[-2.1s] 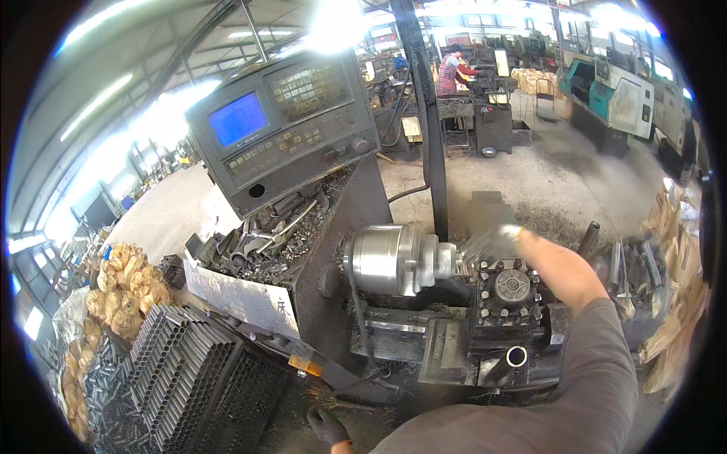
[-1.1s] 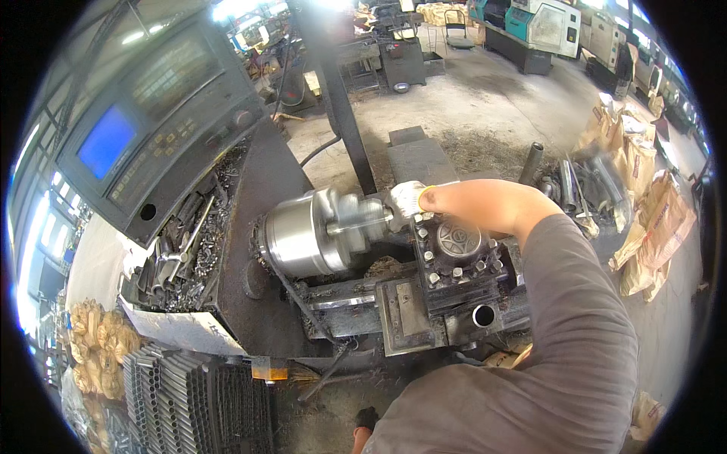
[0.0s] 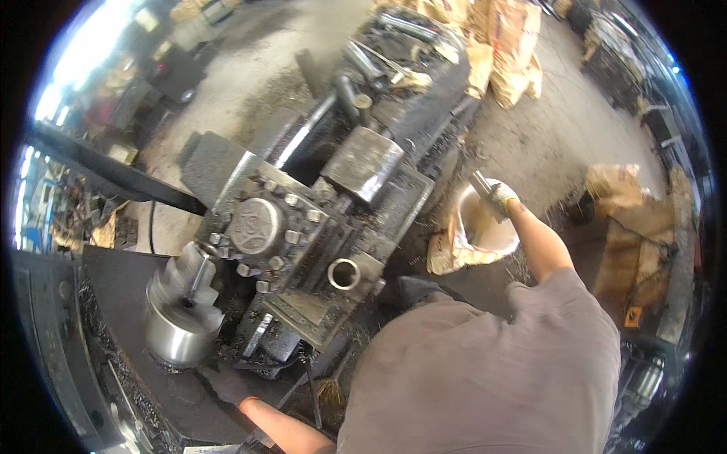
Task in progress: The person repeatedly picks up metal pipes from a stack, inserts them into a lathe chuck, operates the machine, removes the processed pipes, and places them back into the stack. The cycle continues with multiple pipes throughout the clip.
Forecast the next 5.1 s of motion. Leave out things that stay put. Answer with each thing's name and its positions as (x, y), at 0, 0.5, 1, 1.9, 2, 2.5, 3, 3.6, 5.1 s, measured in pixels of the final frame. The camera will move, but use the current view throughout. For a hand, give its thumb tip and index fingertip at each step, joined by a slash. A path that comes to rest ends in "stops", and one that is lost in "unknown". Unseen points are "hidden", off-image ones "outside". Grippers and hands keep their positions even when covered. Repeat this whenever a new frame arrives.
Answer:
short steel pipe: (342, 278) (345, 278) (223, 263) (207, 239) (204, 246) (196, 267) (196, 267) hidden hidden
left hand: (218, 360)/(199, 362) (222, 357)/(200, 362) (276, 379)/(263, 379) (292, 436)/(298, 431) (291, 435)/(296, 429) (161, 399)/(140, 398) (174, 340)/(146, 352) (497, 429)/(501, 423) outside
right hand: (479, 199)/(483, 195) (369, 268)/(344, 252) (268, 218)/(256, 202) (228, 238)/(215, 229) (222, 237)/(192, 224) (412, 82)/(412, 72) (470, 221)/(475, 221) (361, 369)/(358, 369) outside

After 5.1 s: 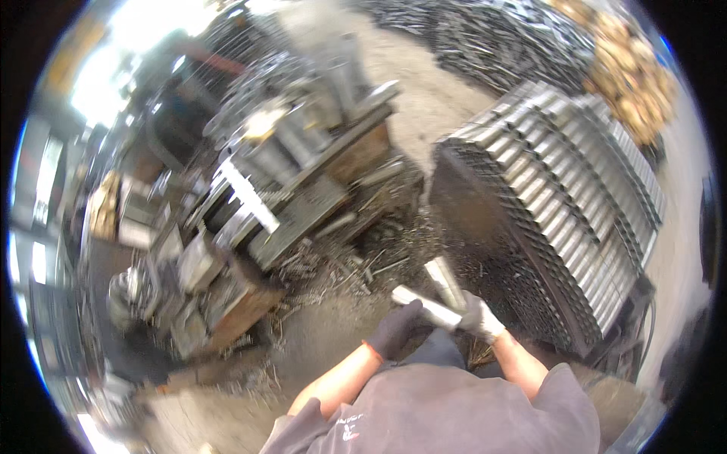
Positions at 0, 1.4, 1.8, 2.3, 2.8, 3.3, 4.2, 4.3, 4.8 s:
short steel pipe: (426, 308) (157, 332) (156, 331) (156, 331) (156, 331) (156, 331) (156, 331) (161, 332) (112, 277)
short steel pipe: (448, 286) (165, 326) stops
short steel pipe: hidden (141, 272) (141, 272) (141, 272) (141, 272) (141, 270) (138, 261) (127, 269) (127, 269)
tangle of curly metal shavings: hidden hidden (155, 283) (98, 259) (97, 283) hidden hidden hidden hidden
left hand: (418, 305)/(427, 308) (175, 331)/(172, 322) (171, 339)/(165, 331) (178, 398)/(180, 399) (182, 399)/(187, 395) (151, 332)/(141, 327) (149, 320)/(139, 311) (170, 328)/(162, 320) (121, 294)/(124, 288)
right hand: (444, 318)/(452, 295) (161, 304)/(156, 300) (159, 283)/(162, 273) (97, 255)/(89, 246) (100, 288)/(100, 283) (156, 267)/(159, 258) (182, 230)/(178, 220) (165, 227)/(165, 215) (134, 266)/(133, 255)

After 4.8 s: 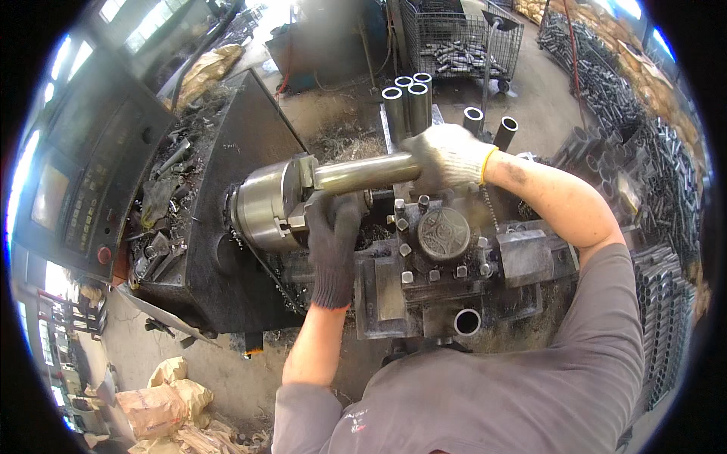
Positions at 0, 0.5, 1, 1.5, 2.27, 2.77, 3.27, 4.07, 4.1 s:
short steel pipe: (370, 173) (405, 189) (368, 187) (371, 197) (371, 197) hidden hidden hidden hidden
short steel pipe: (424, 188) (424, 188) (424, 188) (426, 172) (501, 330) (394, 404) outside outside outside
left hand: (348, 211)/(342, 197) (250, 360)/(262, 356) (241, 358)/(253, 364) (189, 343)/(175, 339) (251, 337)/(236, 324) (366, 440)/(365, 441) outside outside outside
right hand: (421, 189)/(418, 167) (428, 181)/(430, 174) (378, 197)/(368, 187) (463, 175)/(460, 166) (482, 325)/(476, 313) (432, 424)/(411, 429) outside outside outside

